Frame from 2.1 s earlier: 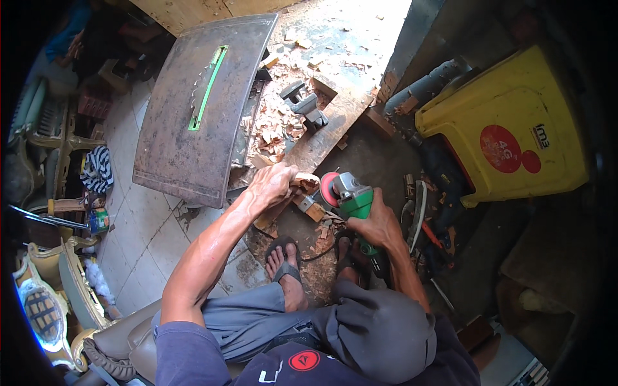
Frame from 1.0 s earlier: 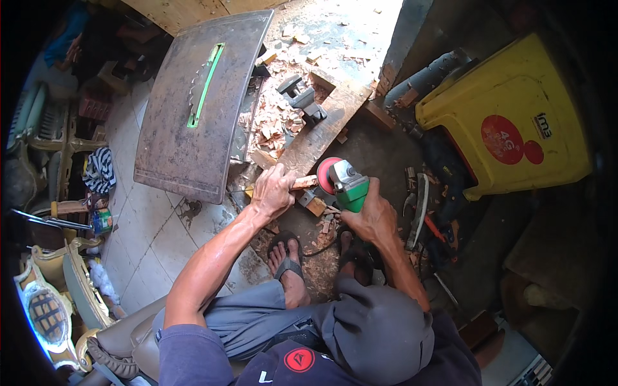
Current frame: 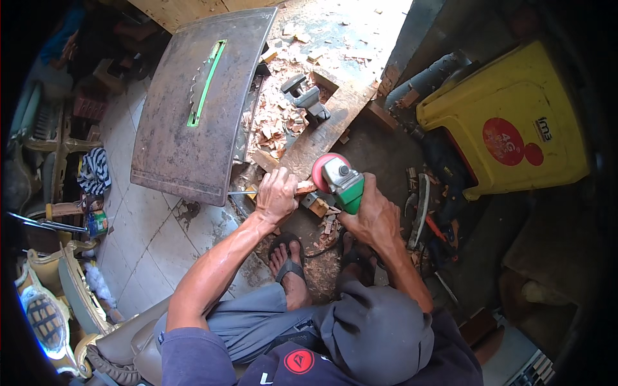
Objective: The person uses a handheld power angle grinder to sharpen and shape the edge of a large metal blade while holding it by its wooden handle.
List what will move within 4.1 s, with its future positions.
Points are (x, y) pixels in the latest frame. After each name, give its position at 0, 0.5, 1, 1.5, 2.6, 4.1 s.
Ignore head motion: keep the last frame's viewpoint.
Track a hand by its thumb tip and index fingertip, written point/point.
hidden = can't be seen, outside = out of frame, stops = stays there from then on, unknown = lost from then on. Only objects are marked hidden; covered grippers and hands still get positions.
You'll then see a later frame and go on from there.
long metal blade with wooden handle: (251, 192) (244, 194) (236, 201) (231, 205) (233, 204) (236, 186)
left hand: (293, 191)/(290, 184) (291, 187)/(287, 180) (293, 188)/(289, 179) (296, 189)/(289, 179) (290, 181)/(289, 176) (290, 177)/(282, 159)
right hand: (345, 211)/(364, 180) (342, 213)/(367, 184) (340, 213)/(364, 184) (339, 216)/(364, 184) (335, 213)/(361, 185) (344, 221)/(362, 193)

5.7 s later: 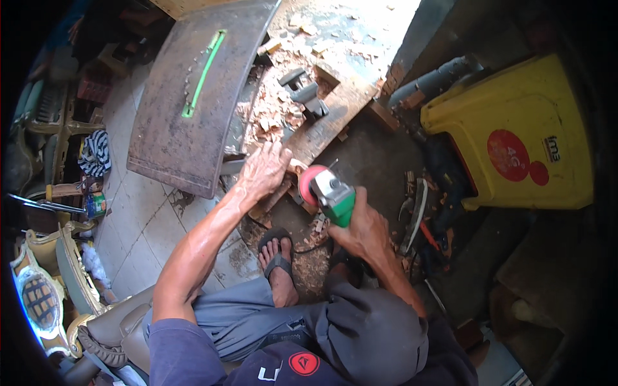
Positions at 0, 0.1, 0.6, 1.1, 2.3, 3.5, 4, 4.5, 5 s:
green angle grinder with red disc: (331, 194) (331, 191) (331, 191) (333, 190) (330, 189) (326, 181) (322, 176) (329, 169) (336, 175)
long metal blade with wooden handle: (232, 167) (233, 166) (234, 168) (231, 176) (210, 211) (200, 215) (208, 200) (206, 198) (210, 202)
left hand: (284, 161)/(282, 155) (285, 159)/(282, 153) (287, 161)/(283, 155) (288, 161)/(283, 157) (286, 177)/(274, 156) (277, 164)/(273, 158) (277, 163)/(276, 155) (278, 160)/(276, 154) (272, 159)/(272, 155)
right hand: (335, 225)/(358, 193) (333, 223)/(355, 190) (335, 223)/(355, 191) (332, 219)/(352, 188) (330, 223)/(354, 194) (335, 212)/(352, 172) (332, 210)/(348, 168) (334, 204)/(352, 167) (337, 207)/(359, 174)

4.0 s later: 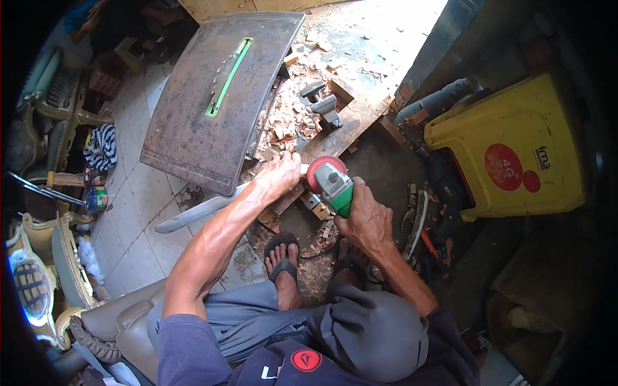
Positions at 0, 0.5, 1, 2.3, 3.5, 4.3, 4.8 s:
long metal blade with wooden handle: (218, 203) (217, 200) (220, 205) (221, 206) (225, 197) (226, 200) (198, 230)
right hand: (342, 217)/(358, 178) (343, 211)/(361, 178) (345, 215)/(366, 185) (341, 206)/(360, 175) (337, 204)/(358, 177) (341, 209)/(363, 182) (337, 212)/(362, 183)

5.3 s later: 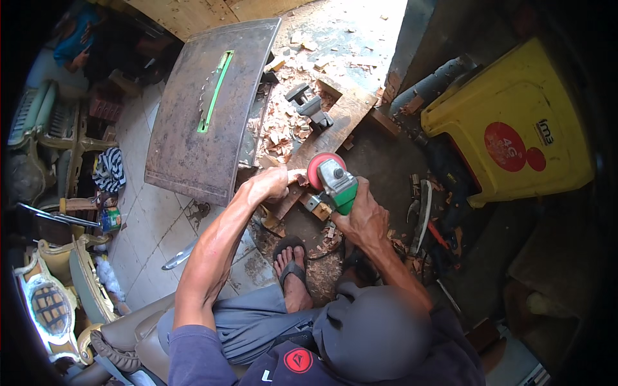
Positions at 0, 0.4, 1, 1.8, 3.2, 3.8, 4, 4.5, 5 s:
green angle grinder with red disc: (336, 182) (334, 181) (335, 181) (346, 178) (360, 187) (358, 186) (348, 183) (335, 180) (334, 182)
long metal blade with wooden handle: (189, 252) (184, 254) (185, 266) (203, 237) (302, 181) (215, 236) (223, 222) (225, 225) (226, 226)
left hand: (282, 188)/(277, 174) (285, 194)/(280, 177) (285, 192)/(281, 180) (285, 185)/(277, 170) (310, 198)/(296, 201) (307, 205)/(294, 194) (300, 205)/(284, 197) (300, 200)/(301, 191) (300, 196)/(293, 193)
right hand: (338, 211)/(359, 179) (333, 209)/(357, 181) (335, 212)/(359, 180) (345, 208)/(366, 179) (355, 217)/(381, 191) (352, 215)/(377, 187) (345, 212)/(369, 183) (334, 209)/(356, 178) (334, 210)/(356, 178)

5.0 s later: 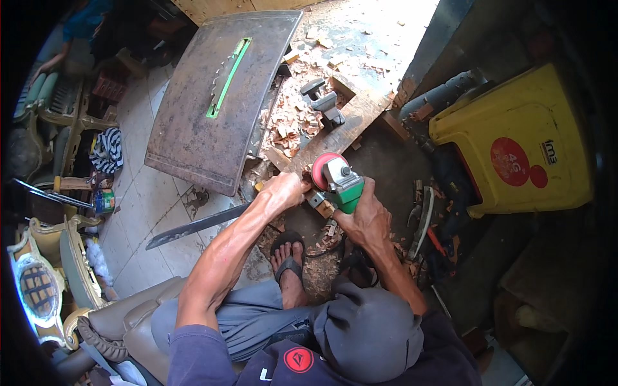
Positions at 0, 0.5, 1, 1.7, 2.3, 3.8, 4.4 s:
green angle grinder with red disc: (341, 180) (337, 179) (341, 178) (353, 181) (345, 179) (344, 167) (345, 172)
long metal blade with wooden handle: (226, 216) (225, 217) (225, 212) (226, 215) (233, 196) (242, 192) (243, 192)
left hand: (304, 192)/(296, 189) (307, 193)/(299, 189) (303, 197)/(295, 190) (316, 204)/(283, 195) (306, 199)/(285, 190) (297, 193)/(290, 192) (302, 201)/(292, 192)
right hand: (339, 209)/(363, 178) (337, 208)/(362, 179) (334, 206)/(363, 182) (348, 208)/(374, 184) (341, 207)/(366, 182) (337, 199)/(364, 169) (336, 202)/(365, 175)

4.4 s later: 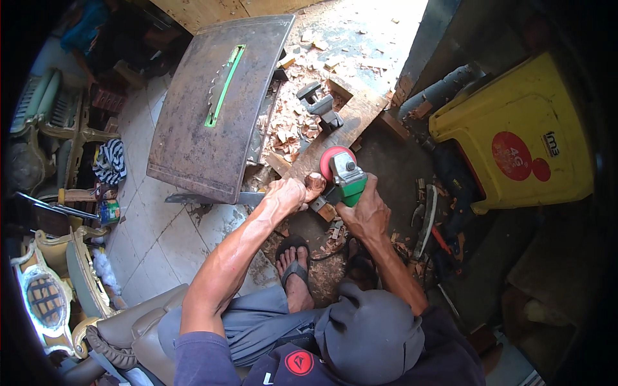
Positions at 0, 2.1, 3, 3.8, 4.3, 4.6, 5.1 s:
long metal blade with wooden handle: (246, 199) (236, 199) (237, 198) (240, 196) (245, 195) (243, 197) (238, 209)
left hand: (305, 205)/(295, 197) (300, 204)/(287, 195) (296, 203)/(287, 195) (294, 202)/(289, 191) (301, 193)/(295, 178) (298, 184)/(293, 181) (301, 186)/(294, 186)

